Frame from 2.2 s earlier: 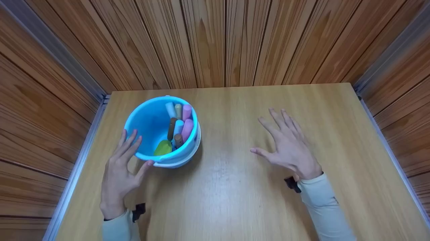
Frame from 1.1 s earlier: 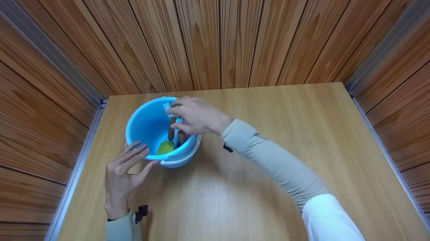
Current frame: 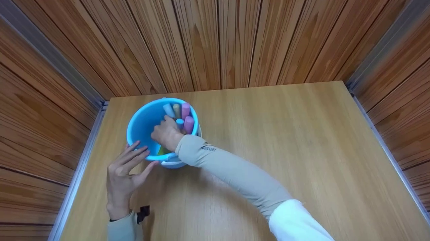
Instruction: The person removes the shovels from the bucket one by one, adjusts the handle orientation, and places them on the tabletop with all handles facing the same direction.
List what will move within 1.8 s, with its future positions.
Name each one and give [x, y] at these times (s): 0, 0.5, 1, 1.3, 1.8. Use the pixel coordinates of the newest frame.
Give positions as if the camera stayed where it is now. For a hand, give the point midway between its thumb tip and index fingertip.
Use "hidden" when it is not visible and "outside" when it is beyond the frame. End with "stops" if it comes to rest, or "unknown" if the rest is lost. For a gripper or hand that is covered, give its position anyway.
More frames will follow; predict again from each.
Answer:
yellow shovel with wooden handle: [163, 151] [161, 151] [163, 140] [161, 129] [178, 109]
right hand: [167, 142] [165, 143] [165, 133] [172, 124] [187, 112]

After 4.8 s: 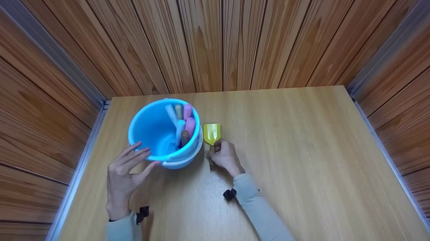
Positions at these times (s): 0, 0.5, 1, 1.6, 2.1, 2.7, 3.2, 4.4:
light blue shovel: [179, 135] [179, 135] [179, 135] [179, 135] [180, 129] [181, 124] [177, 119] [176, 115]
right hand: [213, 150] [216, 147] [209, 116] [167, 122] [171, 141] [174, 145] [171, 143] [189, 121]

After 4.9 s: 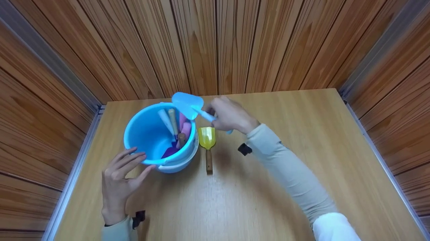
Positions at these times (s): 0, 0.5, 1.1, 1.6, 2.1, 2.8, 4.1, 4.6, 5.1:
light blue shovel: [201, 112] [216, 120] [225, 134] [224, 142] [224, 146] [223, 148] [223, 148] [222, 154] [222, 154]
right hand: [211, 121] [219, 131] [226, 143] [226, 150] [228, 153] [227, 154] [230, 150] [219, 126] [181, 115]

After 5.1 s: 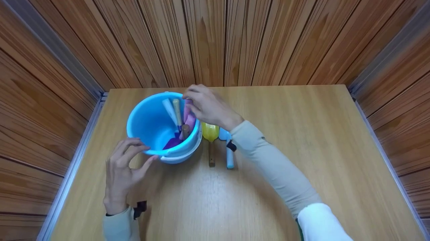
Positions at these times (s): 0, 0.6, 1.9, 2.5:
indigo pointed trowel with wooden handle: [179, 122] [178, 130] [176, 131] [173, 119]
right hand: [186, 105] [174, 124] [177, 126] [179, 108]

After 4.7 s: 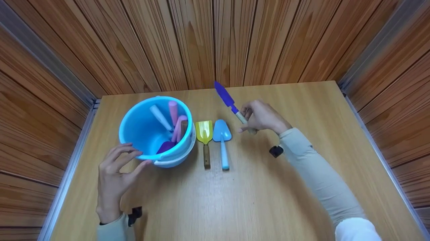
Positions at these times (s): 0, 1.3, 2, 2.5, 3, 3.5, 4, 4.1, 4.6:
indigo pointed trowel with wooden handle: [234, 109] [244, 139] [239, 142] [238, 143] [234, 135] stops
purple square shovel with pink handle: [177, 131] [177, 131] [177, 131] [177, 131] [177, 131] [177, 131] [177, 131] [177, 131] [170, 141]
right hand: [242, 125] [247, 152] [244, 155] [241, 156] [240, 140] [202, 124] [177, 123] [174, 126] [173, 135]

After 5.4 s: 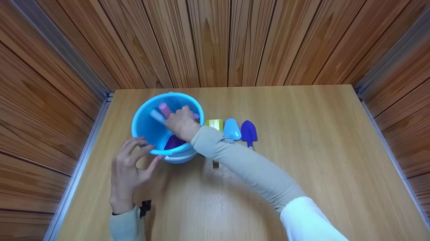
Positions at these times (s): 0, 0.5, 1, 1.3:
purple square shovel with pink handle: [178, 139] [177, 132] [180, 123] [190, 112]
right hand: [180, 130] [183, 124] [191, 123] [200, 116]

